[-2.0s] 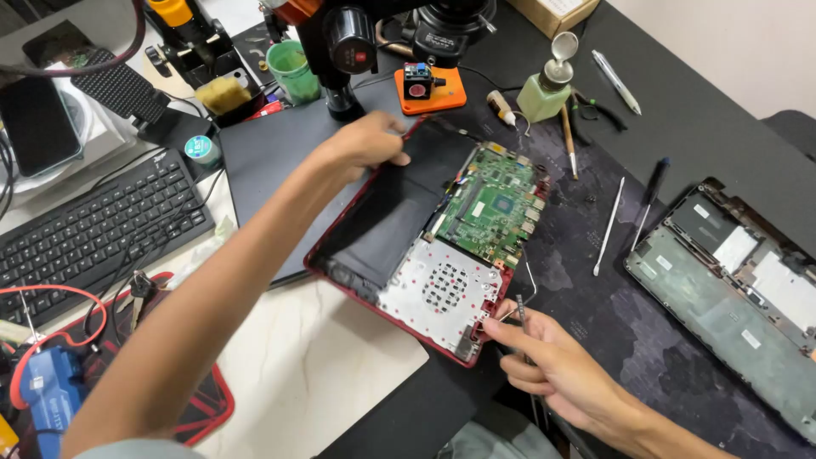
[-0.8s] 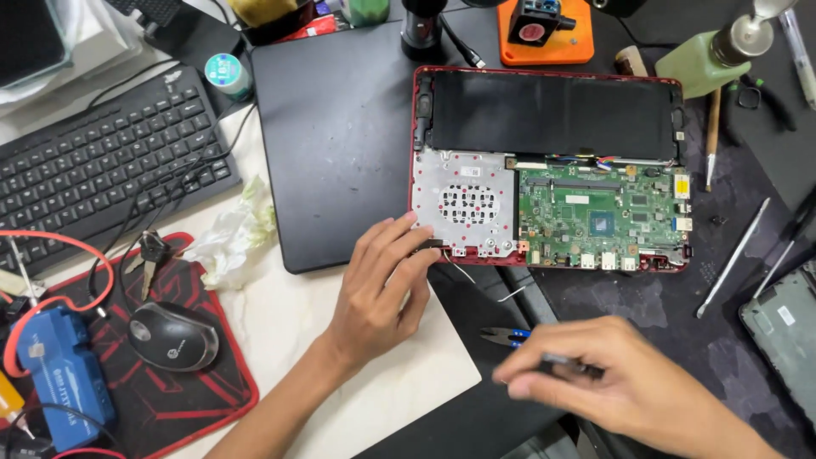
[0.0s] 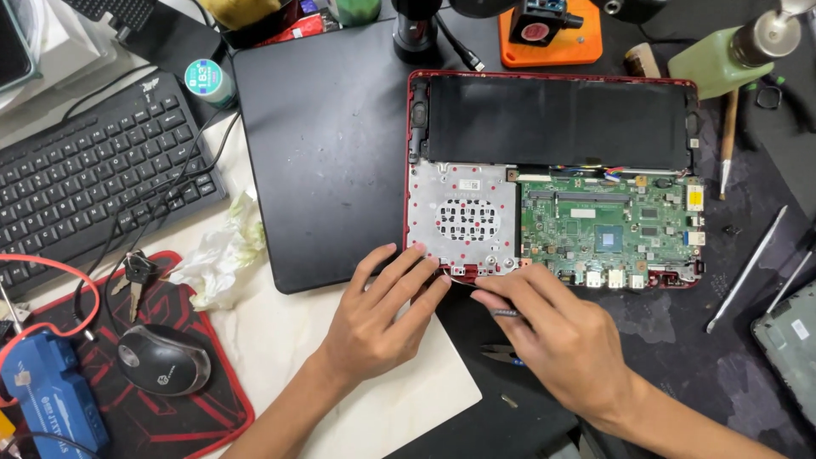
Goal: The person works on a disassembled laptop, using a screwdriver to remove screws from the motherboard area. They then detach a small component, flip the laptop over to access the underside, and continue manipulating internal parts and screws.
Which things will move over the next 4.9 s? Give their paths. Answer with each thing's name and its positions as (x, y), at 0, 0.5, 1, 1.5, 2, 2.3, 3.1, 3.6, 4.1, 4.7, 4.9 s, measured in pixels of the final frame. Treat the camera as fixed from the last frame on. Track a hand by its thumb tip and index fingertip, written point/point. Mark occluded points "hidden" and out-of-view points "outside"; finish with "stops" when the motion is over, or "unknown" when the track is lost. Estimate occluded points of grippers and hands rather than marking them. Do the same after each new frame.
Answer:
metal tweezers: (513, 314) (508, 317) (510, 309) (510, 304) (509, 302) (508, 311) (494, 326) (495, 295) (503, 290) (488, 307) (487, 305)
right hand: (484, 304)/(489, 285) (509, 316)/(483, 281) (475, 309)/(473, 287) (478, 302)/(478, 282) (490, 298)/(481, 274) (477, 309)/(475, 288) (490, 305)/(480, 281) (472, 299)/(482, 275) (478, 299)/(491, 285) (478, 311)/(481, 290) (482, 312)/(482, 293)

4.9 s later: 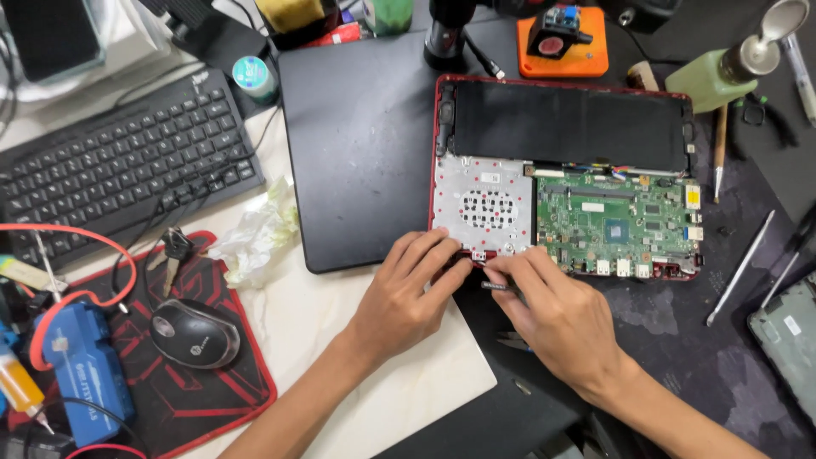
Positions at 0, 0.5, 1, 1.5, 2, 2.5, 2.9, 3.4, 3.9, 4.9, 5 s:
opened red laptop with exposed motherboard: (565, 176) (564, 183) (556, 192) (554, 196) (554, 193) stops
metal tweezers: (502, 287) (484, 287) (474, 280) (472, 282) (498, 281) (505, 269) (499, 268) (484, 271) (468, 277) (456, 276) (463, 275)
left hand: (445, 280)/(462, 259) (441, 285)/(453, 255) (426, 271)/(439, 251) (424, 276)/(445, 260) (425, 277)/(444, 259) (437, 271)/(443, 256) (430, 274)/(450, 260) stops
right hand: (497, 294)/(498, 274) (491, 290)/(484, 261) (481, 283)/(469, 261) (479, 291)/(464, 256) (488, 292)/(481, 263) (491, 279)/(493, 260) (491, 279)/(492, 259) (488, 280)/(487, 258) (497, 275)/(485, 253) (485, 273)/(482, 252) (488, 274)/(484, 257)

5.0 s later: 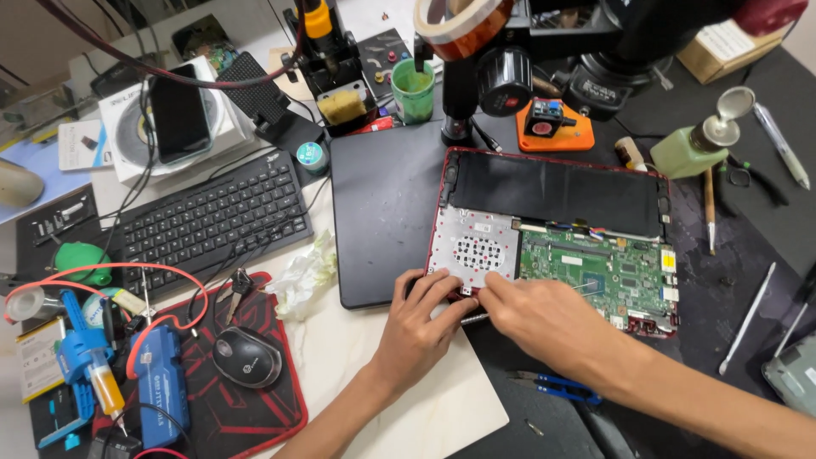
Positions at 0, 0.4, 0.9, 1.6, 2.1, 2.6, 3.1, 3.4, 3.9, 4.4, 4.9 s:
metal tweezers: (482, 316) (543, 326) (524, 314) (506, 310) (533, 314) (522, 303) (519, 316) (525, 296) (509, 298) (520, 295) (502, 297)
left hand: (455, 318)/(470, 298) (460, 319)/(473, 300) (468, 318)/(472, 300) (467, 318)/(471, 300) (470, 319)/(474, 300) (478, 321)/(488, 303) (479, 324)/(491, 306) (479, 325)/(492, 303) (482, 324)/(494, 308) (484, 327)/(502, 305) (489, 324)/(504, 308)
right hand: (504, 316)/(501, 300) (541, 330)/(521, 302) (515, 325)/(512, 304) (512, 320)/(501, 290) (532, 327)/(521, 296) (539, 312)/(525, 287) (530, 324)/(518, 307) (530, 313)/(517, 293) (525, 306)/(522, 286) (537, 305)/(536, 284) (525, 302)/(509, 282)

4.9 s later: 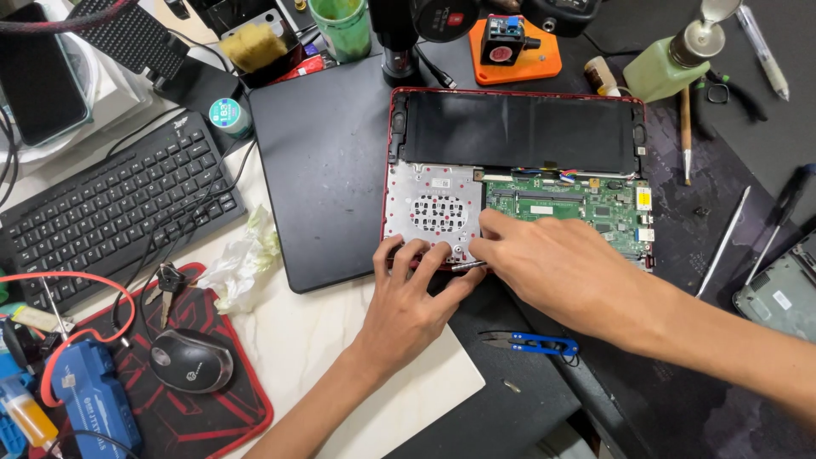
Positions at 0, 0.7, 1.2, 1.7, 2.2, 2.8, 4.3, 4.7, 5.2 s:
metal tweezers: (474, 264) (478, 255) (511, 251) (612, 326) (526, 346) (521, 341) (567, 364) (572, 373) (609, 398)
left hand: (462, 291)/(477, 274) (450, 284)/(460, 268) (487, 272)/(487, 255) (476, 270)/(479, 257) (479, 265)/(476, 258) (483, 265)/(479, 257) (504, 243)/(489, 228) (513, 273)/(507, 261) (592, 340)/(589, 319)
right hand: (499, 268)/(481, 246) (499, 269)/(491, 246) (502, 270)/(504, 237) (613, 310)/(596, 282) (523, 360)/(528, 355) (524, 358)/(522, 345) (566, 377)/(579, 377) (595, 414)/(595, 409) (627, 449)/(630, 451)

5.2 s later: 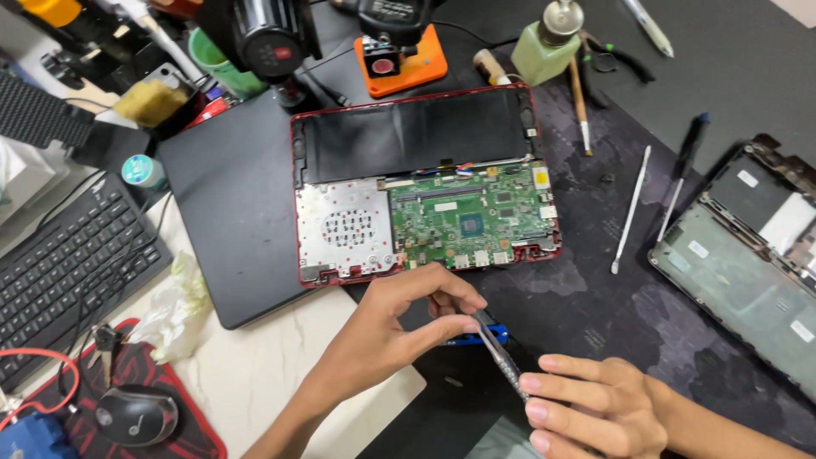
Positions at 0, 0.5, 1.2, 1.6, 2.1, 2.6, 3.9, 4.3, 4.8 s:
metal tweezers: (515, 377) (658, 318) (618, 283) (625, 294) stops
left hand: (474, 325)/(473, 306) (513, 314)/(510, 304) (488, 282)/(489, 259) (518, 269)/(527, 253) (512, 262)/(516, 248) (509, 241)/(512, 226) (516, 253)/(523, 241) (517, 242)/(524, 220) (502, 296)/(517, 255)
right hand: (537, 424)/(537, 426) (636, 330)/(665, 321) (582, 293)/(587, 225) (567, 274)/(561, 253) (559, 286)/(540, 258) (559, 289)/(534, 260) (554, 297)/(543, 272) (540, 245)/(546, 208) (541, 246)/(549, 229)

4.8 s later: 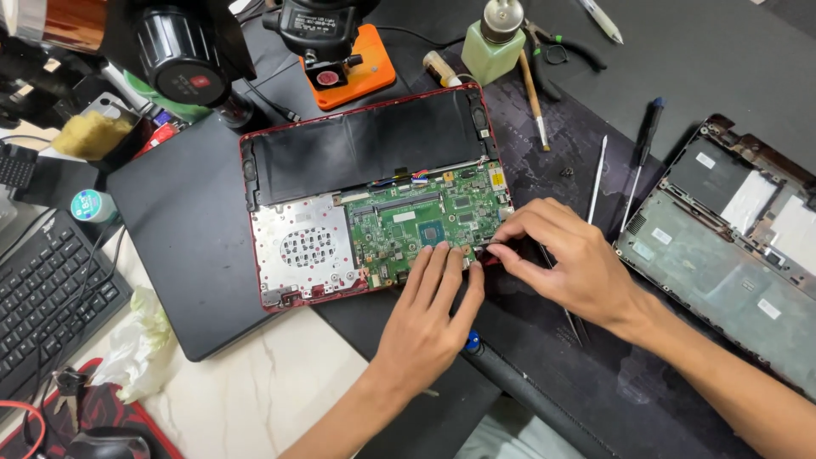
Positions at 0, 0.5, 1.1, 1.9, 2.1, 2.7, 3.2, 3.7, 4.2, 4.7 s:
opened red laptop with exposed motherboard: (379, 198) (373, 196) (352, 208) (354, 209) (353, 209) stops
left hand: (465, 307)/(475, 264) (470, 306)/(476, 262) (457, 280)/(462, 243) (442, 283)/(446, 260) (444, 289)/(452, 258) (444, 287)/(456, 255) (448, 282)/(455, 255) (444, 280)/(457, 236) stops
right hand: (498, 253)/(504, 236) (498, 258)/(503, 241) (494, 248)/(499, 228) (516, 290)/(528, 250) (484, 271)/(498, 240) (466, 239)/(473, 228) (480, 235)/(491, 233) (482, 238)/(492, 241) (486, 231)/(495, 202) (485, 229)/(485, 215)

